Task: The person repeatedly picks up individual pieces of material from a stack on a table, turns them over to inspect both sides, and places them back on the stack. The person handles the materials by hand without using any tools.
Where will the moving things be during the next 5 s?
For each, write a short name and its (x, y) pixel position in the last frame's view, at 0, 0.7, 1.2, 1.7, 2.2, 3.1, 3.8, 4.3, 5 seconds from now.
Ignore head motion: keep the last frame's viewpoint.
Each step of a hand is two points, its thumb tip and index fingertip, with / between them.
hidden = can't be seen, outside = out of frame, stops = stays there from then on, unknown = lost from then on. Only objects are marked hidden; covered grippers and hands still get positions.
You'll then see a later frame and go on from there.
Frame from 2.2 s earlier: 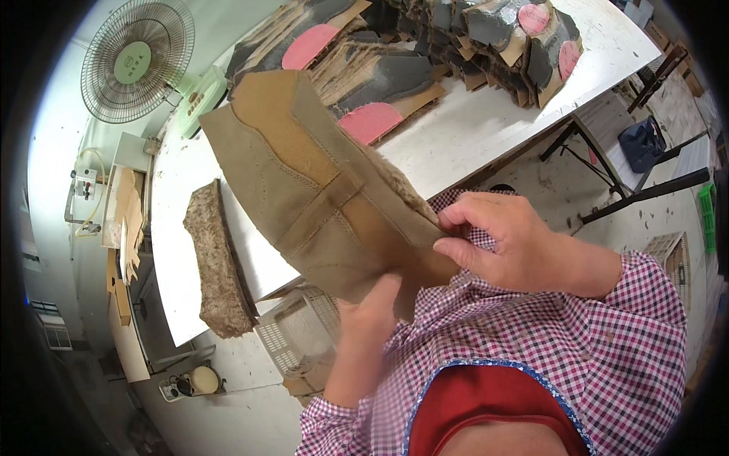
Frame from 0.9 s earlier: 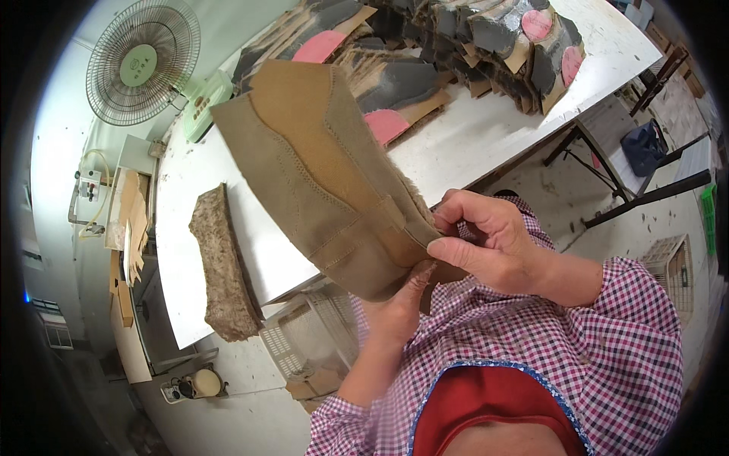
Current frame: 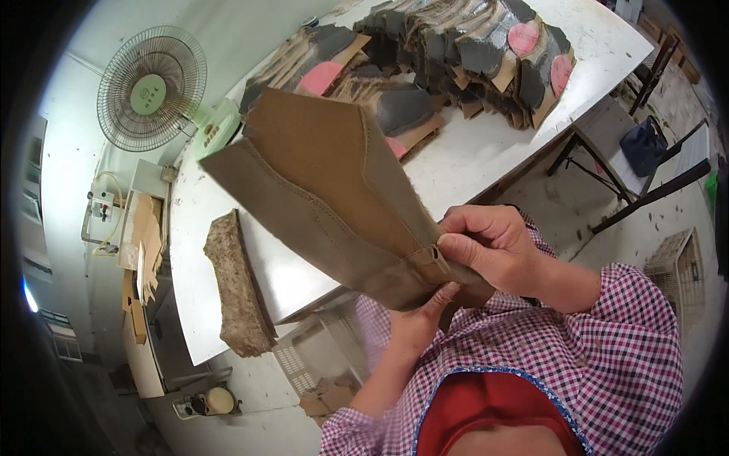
tan fur-lined boot upper: (353, 211) (394, 208) (344, 154) (412, 216) (415, 208) (412, 217) (430, 206) (429, 202) (421, 205)
left hand: (453, 283)/(440, 263) (467, 285)/(455, 267) (343, 273)/(333, 263) (402, 264)/(397, 242) (375, 273)/(377, 262) (345, 284)/(344, 270) (402, 232)/(404, 202) (407, 238)/(403, 205) (468, 189)/(460, 156)
right hand: (444, 247)/(437, 245) (431, 160)/(427, 156) (422, 87)/(404, 96) (435, 190)/(429, 166) (400, 237)/(361, 221) (387, 259)/(361, 238) (483, 152)/(485, 140) (476, 141)/(480, 137) (456, 187)/(446, 154)

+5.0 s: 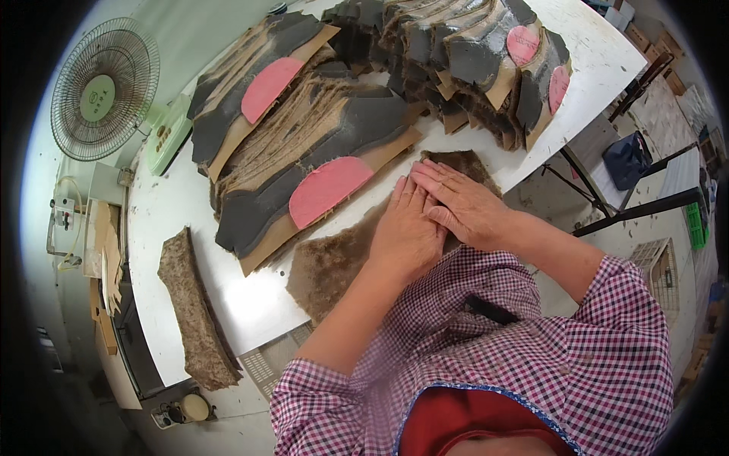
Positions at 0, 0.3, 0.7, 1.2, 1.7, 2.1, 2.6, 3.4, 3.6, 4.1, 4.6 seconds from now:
tan fur-lined boot upper: (390, 234) (384, 237) (385, 232) (195, 274) (199, 305) (194, 309) stops
tan fur-lined boot upper: (318, 177) (318, 177) (318, 177) (318, 177) (318, 177) (313, 179) (351, 219) (319, 233) (320, 225) (354, 268) (343, 287)
left hand: (443, 215)/(436, 177) (427, 269)/(413, 219) (395, 248)/(370, 210) (176, 272)/(182, 270) (176, 298)/(177, 303) (250, 211)/(239, 200) (309, 193)/(312, 183) (315, 266)/(341, 227) (353, 269)/(361, 236) (308, 329)/(321, 284) (327, 333)/(338, 280)
right hand: (430, 215)/(421, 174) (437, 212)/(429, 164) (445, 188)/(439, 147) (477, 147)/(461, 129) (460, 154)/(453, 138) (311, 173)/(322, 175) (351, 210)/(349, 206) (382, 305)/(377, 210) (363, 325)/(352, 243) (400, 219)/(394, 221) (378, 238)/(377, 230)

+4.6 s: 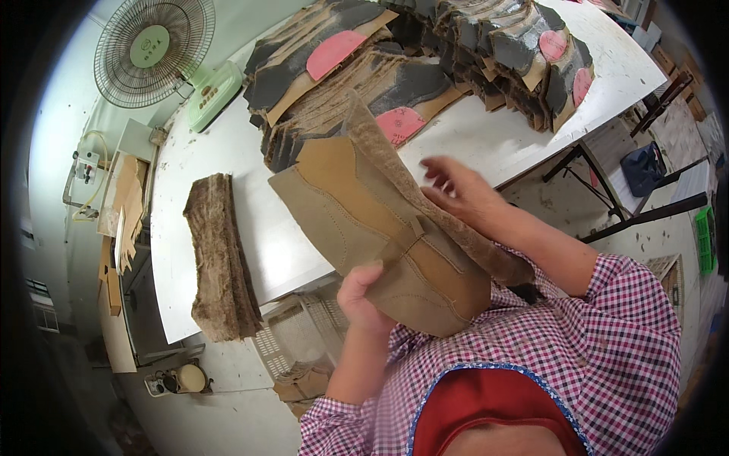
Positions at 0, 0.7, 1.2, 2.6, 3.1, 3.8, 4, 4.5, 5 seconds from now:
tan fur-lined boot upper: (387, 234) (373, 226) (371, 223) (415, 254) (387, 242) (383, 248) (385, 247) (396, 258) (409, 262)
left hand: (373, 269)/(386, 224) (391, 287)/(394, 231) (401, 284)/(402, 235) (366, 264)/(384, 222) (325, 256)/(342, 212) (341, 258)/(364, 219) (348, 261)/(366, 221) (372, 269)/(391, 228) (390, 266)/(405, 227)
right hand: (426, 189)/(425, 184) (446, 236)/(446, 220) (454, 228)/(451, 219) (400, 207)/(405, 218) (438, 242)/(443, 210) (440, 250)/(446, 234) (438, 245)/(447, 228) (444, 250)/(456, 239) (450, 230)/(462, 231)

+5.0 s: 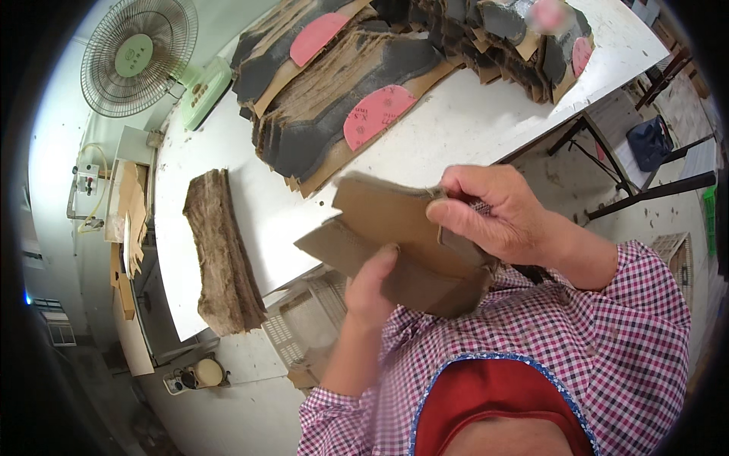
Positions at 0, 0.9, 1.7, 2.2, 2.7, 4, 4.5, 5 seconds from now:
tan fur-lined boot upper: (404, 245) (435, 198) (405, 210) (385, 206) (353, 216) (331, 200) (339, 186) (370, 174)
left hand: (382, 251)/(399, 209) (415, 241)/(405, 201) (426, 268)/(426, 230) (404, 290)/(398, 236) (389, 266)/(371, 224) (409, 254)/(379, 222) (424, 254)/(399, 228) (450, 252)/(430, 233)
right hand: (441, 212)/(455, 213) (448, 92)/(436, 108) (454, 159)/(426, 176) (440, 154)/(435, 152) (455, 176)/(463, 149) (438, 243)/(441, 227) (433, 233)/(434, 219) (439, 203)/(434, 197)

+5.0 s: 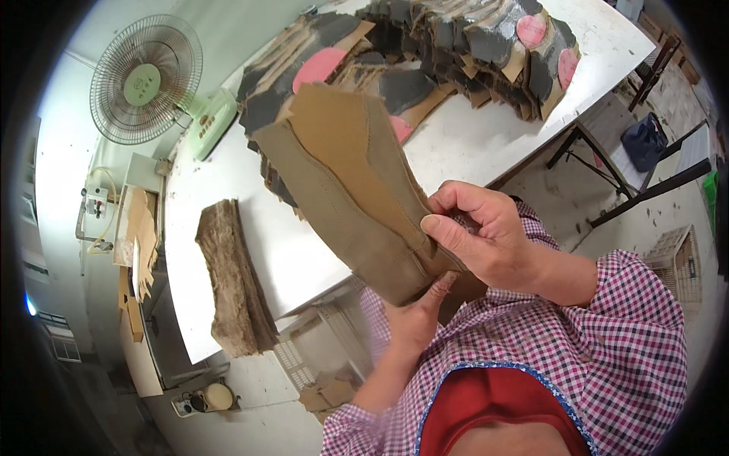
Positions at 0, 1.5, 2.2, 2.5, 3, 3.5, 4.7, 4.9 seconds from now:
tan fur-lined boot upper: (370, 205) (413, 202) (424, 212) (416, 210) (416, 213) (436, 198) (442, 199) (436, 197)
left hand: (448, 272)/(430, 255) (425, 244)/(411, 233) (375, 276)/(368, 263) (373, 273)/(368, 262) (372, 284)/(366, 271) (380, 208)/(384, 193) (407, 236)/(392, 195) (413, 230)/(397, 187)
right hand: (432, 228)/(428, 223) (424, 161)/(424, 148) (395, 263)/(353, 234) (412, 244)/(367, 235) (410, 255)/(369, 243) (434, 258)/(408, 236) (493, 143)/(501, 141) (496, 138)/(501, 136)

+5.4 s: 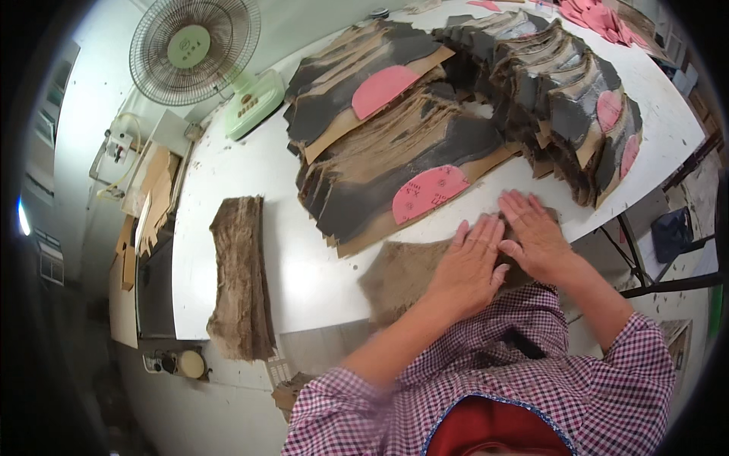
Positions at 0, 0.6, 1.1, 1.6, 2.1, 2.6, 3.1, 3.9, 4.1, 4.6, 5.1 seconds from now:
tan fur-lined boot upper: (456, 268) (327, 246) (246, 270) stops
tan fur-lined boot upper: (416, 180) (416, 180) (416, 180) (415, 182) (443, 220) (429, 255) (426, 238) (425, 267) (415, 264) (405, 265) (406, 270)
left hand: (504, 266)/(494, 222) (306, 217)/(308, 218) (221, 252)/(213, 249) (393, 226)/(389, 214) (395, 203)/(396, 187) (388, 233)/(437, 201) (395, 274)/(419, 251) (407, 311)/(428, 266) (412, 316)/(435, 272) (410, 336)/(433, 282) (408, 337)/(433, 285)
right hand: (507, 239)/(508, 201) (545, 207)/(542, 176) (533, 211)/(533, 185) (423, 174)/(420, 187) (453, 203)/(449, 204) (479, 273)/(468, 259) (491, 251)/(490, 245) (478, 235)/(476, 226) (488, 279)/(490, 266) (482, 307)/(484, 293) (483, 314)/(487, 298)

